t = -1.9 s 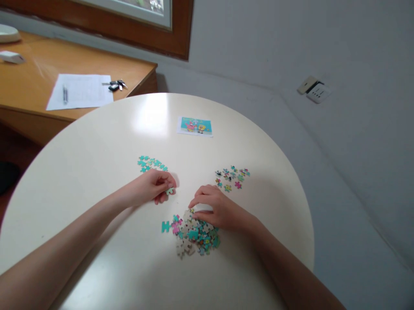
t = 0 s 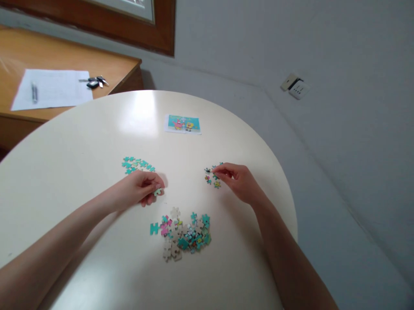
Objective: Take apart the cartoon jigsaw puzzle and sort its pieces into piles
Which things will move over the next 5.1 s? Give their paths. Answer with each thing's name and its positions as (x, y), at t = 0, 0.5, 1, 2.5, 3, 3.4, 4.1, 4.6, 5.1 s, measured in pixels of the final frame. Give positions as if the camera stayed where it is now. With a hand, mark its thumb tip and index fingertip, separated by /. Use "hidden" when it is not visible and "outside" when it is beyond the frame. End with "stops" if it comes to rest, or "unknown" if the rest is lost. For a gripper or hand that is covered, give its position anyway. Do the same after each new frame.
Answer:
white and green puzzle piece: (158, 192) (158, 192) (158, 192) (158, 191) (157, 191) (151, 195) (129, 230) (99, 212) hidden
small teal patterned puzzle piece: (215, 172) (225, 189) (223, 189) (225, 190) (224, 188) hidden hidden hidden hidden
left hand: (165, 189)/(161, 193) (165, 189)/(160, 192) (167, 189)/(160, 192) (164, 189)/(161, 192) (164, 186)/(161, 190) (157, 187)/(156, 191) (134, 223)/(131, 206) (103, 199)/(104, 192) (109, 194)/(106, 192)
right hand: (215, 173)/(211, 175) (225, 188)/(223, 191) (224, 189)/(219, 186) (226, 191)/(219, 180) (224, 191)/(222, 188) (221, 191)/(215, 191) (194, 207)/(192, 204) (193, 206)/(195, 204) (196, 205)/(194, 204)

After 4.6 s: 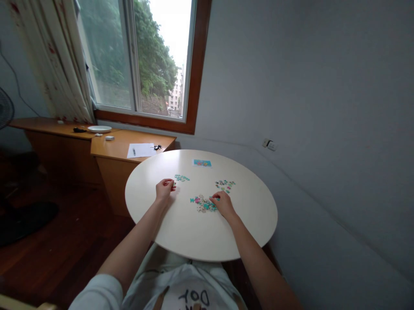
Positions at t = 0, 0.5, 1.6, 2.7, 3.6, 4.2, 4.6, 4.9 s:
light green puzzle piece: (211, 198) (212, 197) (212, 196) (218, 191) stops
left hand: (177, 180)/(174, 181) (174, 183)/(173, 182) (176, 184)/(176, 184) (211, 214)/(206, 192) (202, 204)/(205, 201) (200, 198)/(200, 200) (199, 197)/(202, 198) (201, 194)/(197, 199)
right hand: (211, 199)/(212, 199) (213, 198)/(212, 198) (211, 198)/(211, 196) (216, 191)/(217, 192) (222, 189)/(223, 188) (220, 190)/(220, 188) stops

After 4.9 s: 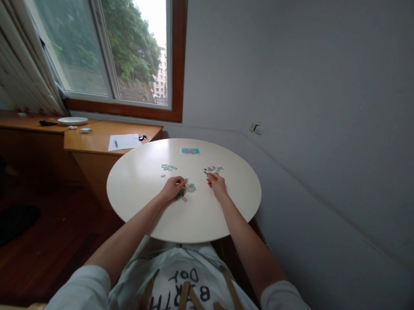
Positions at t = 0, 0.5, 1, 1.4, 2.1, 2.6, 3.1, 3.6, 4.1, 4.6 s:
turquoise puzzle piece: (186, 180) (181, 174) (179, 174) (179, 174) (184, 178) (186, 182) (195, 179) (196, 179) (190, 183) (191, 183)
left hand: (188, 181)/(185, 186) (182, 176)/(179, 183) (181, 175)/(179, 182) (181, 175)/(178, 181) (184, 179)/(183, 183) (187, 185)/(187, 186) (179, 178)/(183, 177) (180, 179)/(184, 178) (187, 184)/(190, 185) (190, 187)/(192, 191)
right hand: (207, 174)/(206, 174) (212, 174)/(211, 173) (212, 178)/(211, 177) (214, 180)/(213, 181) (195, 181)/(192, 175) (188, 184)/(185, 183) (195, 180)/(196, 177) (195, 180)/(195, 176) (188, 185)/(191, 184) (192, 182)/(190, 183)

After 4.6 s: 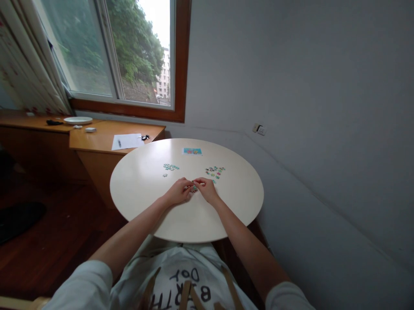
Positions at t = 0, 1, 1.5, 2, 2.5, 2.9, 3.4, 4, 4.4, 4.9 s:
turquoise puzzle piece: (193, 183) (179, 174) (169, 173) (156, 171) (156, 177) stops
dark multicolored puzzle piece: (195, 182) (203, 179) (206, 180) (206, 183) (206, 183) (207, 183) (212, 180) stops
left hand: (192, 187)/(193, 191) (180, 175)/(181, 172) (168, 170)/(171, 168) (156, 170)/(155, 169) (156, 176)/(157, 176) (154, 177)/(156, 175) (178, 180)/(181, 180) (182, 187)/(183, 186) (182, 181)/(180, 182) (180, 178)/(178, 174)
right hand: (194, 182)/(192, 183) (205, 176)/(207, 178) (210, 180)/(206, 180) (208, 182)/(205, 185) (207, 183)/(205, 184) (208, 183)/(206, 184) (216, 184)/(210, 178) (214, 183)/(209, 178) stops

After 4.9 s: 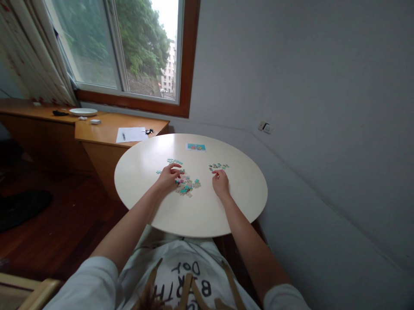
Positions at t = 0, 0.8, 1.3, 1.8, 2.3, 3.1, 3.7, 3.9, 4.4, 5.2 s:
pale teal patterned puzzle piece: hidden (188, 179) (199, 175) (222, 170) (227, 173) (224, 178) stops
left hand: (183, 173)/(181, 169) (187, 177)/(186, 176) (185, 175)/(184, 175) (185, 174)/(183, 175) (184, 174)/(183, 174) (185, 177)/(183, 179) (190, 191)/(191, 188) (190, 190)/(190, 188) (192, 182)/(189, 183) (190, 178)/(190, 177)
right hand: (216, 178)/(212, 174) (191, 186)/(185, 179) (202, 176)/(200, 176) (221, 170)/(221, 169) (228, 172)/(227, 173) (226, 179)/(224, 179) (229, 179)/(225, 177) (229, 179)/(225, 178) (201, 176)/(197, 176) (202, 172)/(203, 175)

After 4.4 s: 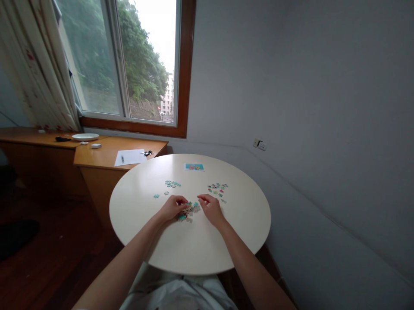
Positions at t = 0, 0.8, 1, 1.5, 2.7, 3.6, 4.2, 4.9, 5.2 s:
turquoise puzzle piece: (188, 204) (186, 203) (187, 202) (184, 200) (153, 191) stops
dark teal puzzle piece: (198, 199) (200, 197) (200, 198) (203, 198) (205, 199) (216, 195) (209, 199) hidden hidden
left hand: (190, 206)/(188, 208) (189, 202)/(189, 201) (188, 202)/(188, 201) (186, 201)/(185, 201) (152, 190)/(154, 190) (174, 184)/(175, 185) (173, 191)/(175, 193) (176, 194)/(177, 196) (178, 196)/(178, 199)
right hand: (200, 199)/(196, 199) (201, 195)/(202, 197) (200, 196)/(201, 197) (202, 196)/(202, 195) (204, 195)/(203, 195) (217, 192)/(217, 192) (211, 198)/(210, 197) (195, 204)/(193, 202) (189, 212)/(186, 208)

